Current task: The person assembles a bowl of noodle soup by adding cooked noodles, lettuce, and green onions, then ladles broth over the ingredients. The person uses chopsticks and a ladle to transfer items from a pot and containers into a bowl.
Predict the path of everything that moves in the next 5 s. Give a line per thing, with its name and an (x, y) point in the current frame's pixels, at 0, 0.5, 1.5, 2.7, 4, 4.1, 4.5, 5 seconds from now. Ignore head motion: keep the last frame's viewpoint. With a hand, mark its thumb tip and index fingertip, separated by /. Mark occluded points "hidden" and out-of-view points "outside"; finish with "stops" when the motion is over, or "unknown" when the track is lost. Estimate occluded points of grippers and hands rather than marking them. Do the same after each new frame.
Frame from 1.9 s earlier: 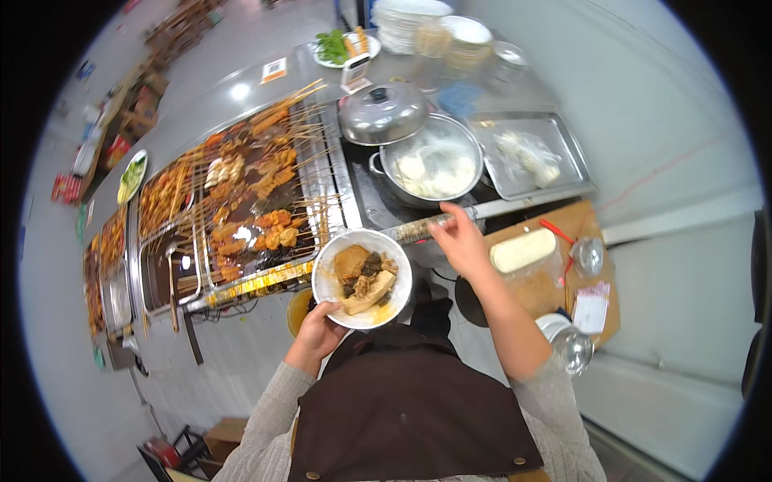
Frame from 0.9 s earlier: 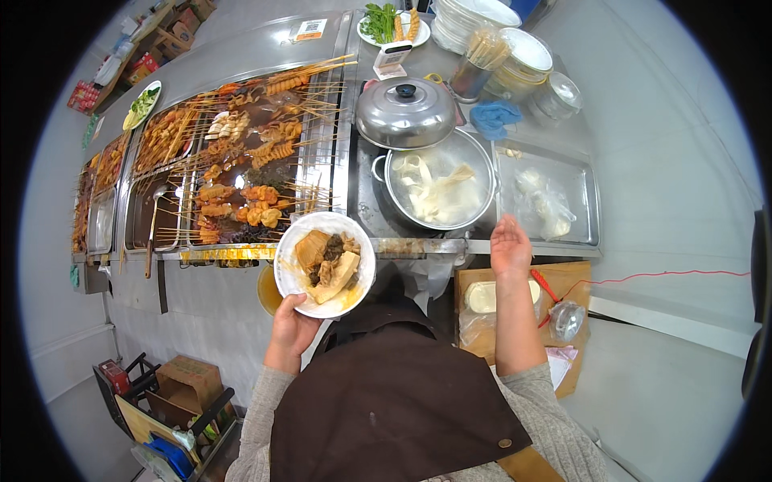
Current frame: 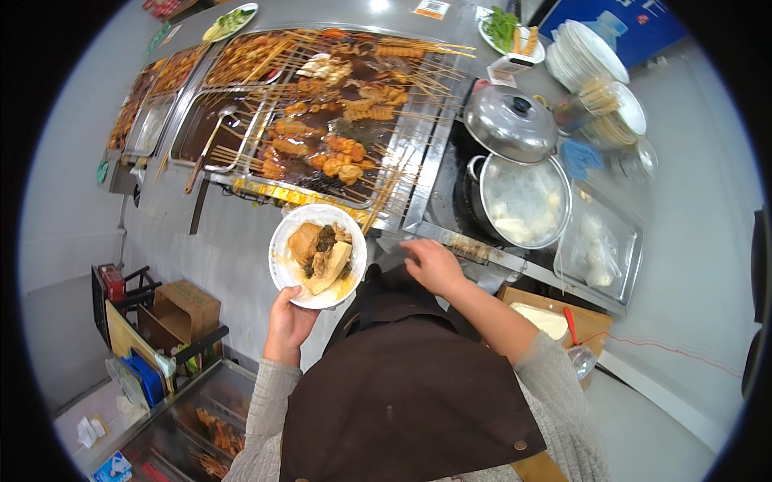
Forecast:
white bowl of braised food: (317, 255) (307, 269) (306, 270) (380, 247) (410, 236) (408, 237) (412, 237) (419, 233)
pair of wooden chopsticks: (381, 202) (391, 215) (410, 240) (550, 245) (580, 240) (584, 239) (566, 213) (568, 245)
left hand: (298, 289)/(311, 265) (289, 301)/(301, 278) (288, 301)/(301, 281) (348, 271)/(365, 255) (380, 256)/(392, 239) (378, 259)/(390, 241) (381, 257)/(393, 241) (388, 252)/(400, 237)
right hand: (411, 260)/(406, 243) (379, 247)/(379, 242) (429, 250)/(427, 238) (558, 244)/(553, 237) (587, 234)/(581, 234) (588, 230)/(581, 231) (569, 206)/(563, 203) (574, 236)/(567, 237)

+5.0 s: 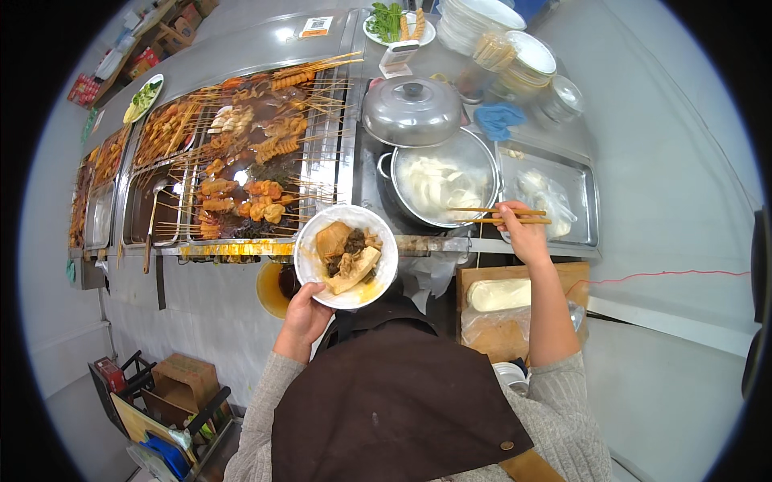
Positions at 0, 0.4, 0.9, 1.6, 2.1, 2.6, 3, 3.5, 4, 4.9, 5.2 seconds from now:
pair of wooden chopsticks: (499, 216) (495, 191) (490, 217) (508, 192) (487, 199) (502, 194) (512, 202) (563, 226) (536, 201) (539, 247) (511, 210)
wide white noodles on a skewer: (440, 187) (440, 187) (457, 184) (459, 185) (444, 185) (441, 185) (455, 188) stops
right hand: (503, 205)/(498, 208) (502, 186)/(495, 183) (490, 209)/(486, 210) (508, 181)/(501, 180) (507, 200)/(498, 199) (514, 188)/(504, 188) (524, 192)/(514, 194) (594, 228)/(583, 227) (534, 197)/(534, 194) (558, 258)/(548, 256) (521, 234)/(508, 232)

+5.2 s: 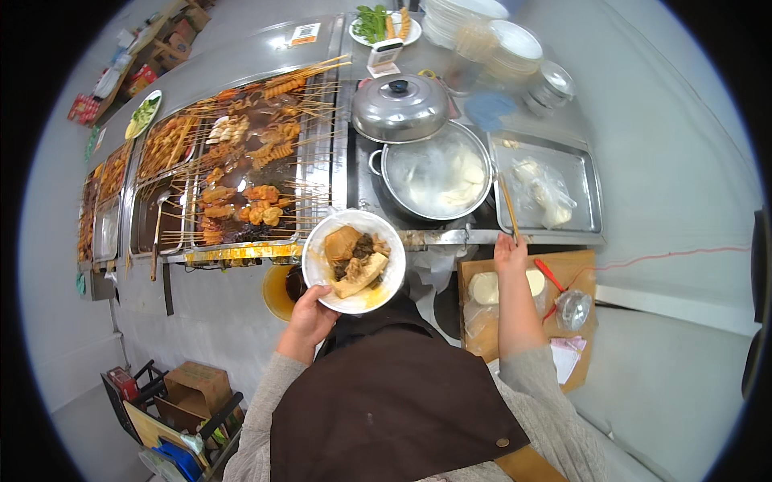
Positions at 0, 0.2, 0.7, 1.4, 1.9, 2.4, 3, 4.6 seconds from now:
white bowl of braised food: (353, 261) (352, 271) (311, 319) (177, 280) (192, 240) stops
pair of wooden chopsticks: (509, 208) (506, 224) (506, 224) hidden hidden hidden hidden hidden
metal tray with vermicelli, scissors and herb tubs: hidden hidden hidden outside outside outside outside (149, 459)
left hand: (325, 289)/(336, 270) (326, 300)/(337, 283) (281, 357)/(293, 336) (245, 474)/(248, 464) (212, 477)/(213, 472) outside (187, 464)/(188, 463) outside
right hand: (520, 232)/(508, 231) (451, 265)/(439, 261) (339, 333)/(338, 334) (176, 301)/(181, 307) (182, 317)/(192, 319) (174, 459)/(178, 455) (152, 420)/(155, 421) (134, 392)/(140, 395)

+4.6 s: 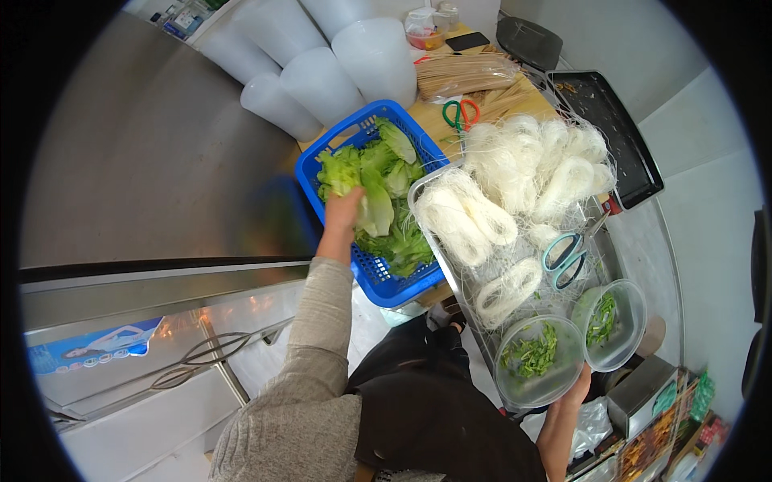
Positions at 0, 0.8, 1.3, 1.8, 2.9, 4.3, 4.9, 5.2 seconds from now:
metal tray with vermicelli, scissors and herb tubs: (525, 265) (523, 273) (514, 258) (450, 218) outside hidden hidden hidden
bunch of lettuce leaves: (356, 184) (352, 184) (348, 184) (269, 209) outside outside outside outside
left hand: (362, 189)/(357, 181) (370, 207)/(356, 192) (358, 191)/(349, 179) (292, 232)/(297, 214) outside outside outside outside
right hand: (581, 358)/(573, 348) (578, 360)/(570, 352) (575, 350)/(571, 343) (512, 289)/(510, 280) outside outside outside outside

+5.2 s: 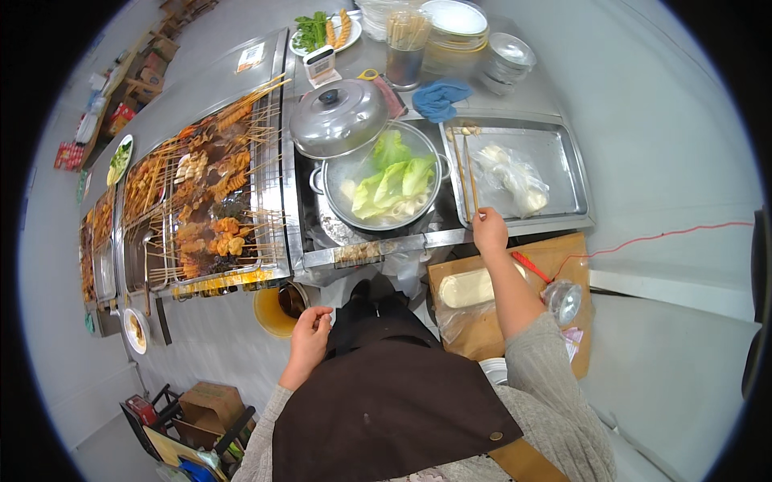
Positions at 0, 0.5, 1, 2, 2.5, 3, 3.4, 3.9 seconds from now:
white bowl of braised food: (135, 330) (135, 330) (135, 330) (186, 333) (303, 274) (313, 267) (306, 271) (297, 277)
pair of wooden chopsticks: (467, 176) (465, 178) (489, 240) (191, 329) (204, 331) (416, 221) (427, 217) (446, 201)
wide white noodles on a skewer: (392, 208) (392, 208) (392, 208) (392, 208) (392, 208) (392, 208) (380, 200) (377, 198)
bunch of lettuce leaves: (393, 178) (393, 178) (393, 178) (393, 178) (393, 178) (393, 178) (410, 170) (402, 174)
left hand: (327, 317)/(329, 313) (296, 337)/(298, 332) (183, 368)/(188, 364) (195, 363)/(195, 345) (273, 299)/(289, 284) (284, 286)/(299, 274) (275, 291)/(291, 277) (266, 298)/(283, 280)
right hand: (475, 215)/(480, 214) (476, 210)/(484, 212) (516, 259)/(509, 270) (300, 314)/(306, 318) (354, 314)/(349, 303) (481, 225)/(473, 217) (454, 207)/(449, 205) (486, 194)/(481, 192)

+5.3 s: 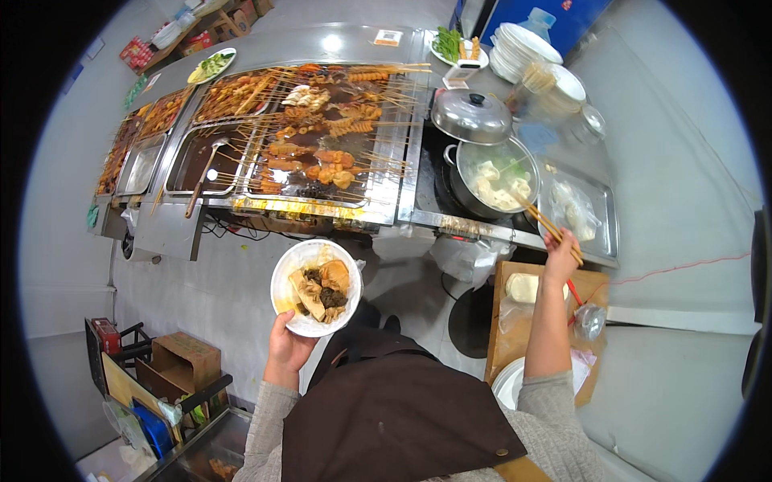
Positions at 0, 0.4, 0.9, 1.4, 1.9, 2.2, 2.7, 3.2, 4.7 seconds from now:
white bowl of braised food: (316, 287) (236, 270) (185, 248) (201, 263) (200, 266) (194, 255) (204, 223) (343, 248) (536, 335)
pair of wooden chopsticks: (552, 231) (491, 199) (276, 133) (240, 125) (244, 103) (229, 99) (247, 202) (402, 354) (572, 407)
broccoli skewer: hidden hidden hidden (222, 81) (223, 80) (195, 78) (214, 167) (354, 270) (535, 342)
left hand: (290, 313)/(305, 292) (222, 301)/(234, 284) (173, 266)/(182, 257) (185, 277)/(194, 272) (182, 279)/(196, 275) (176, 267)/(189, 262) (182, 233)/(197, 228) (306, 236)/(332, 239) (545, 307)/(532, 313)
right hand: (575, 235)/(567, 231) (538, 231)/(526, 224) (280, 71)/(282, 87) (220, 96)/(222, 99) (232, 78)/(230, 80) (220, 85)/(221, 87) (234, 204)/(239, 214) (386, 352)/(384, 351) (583, 434)/(570, 426)

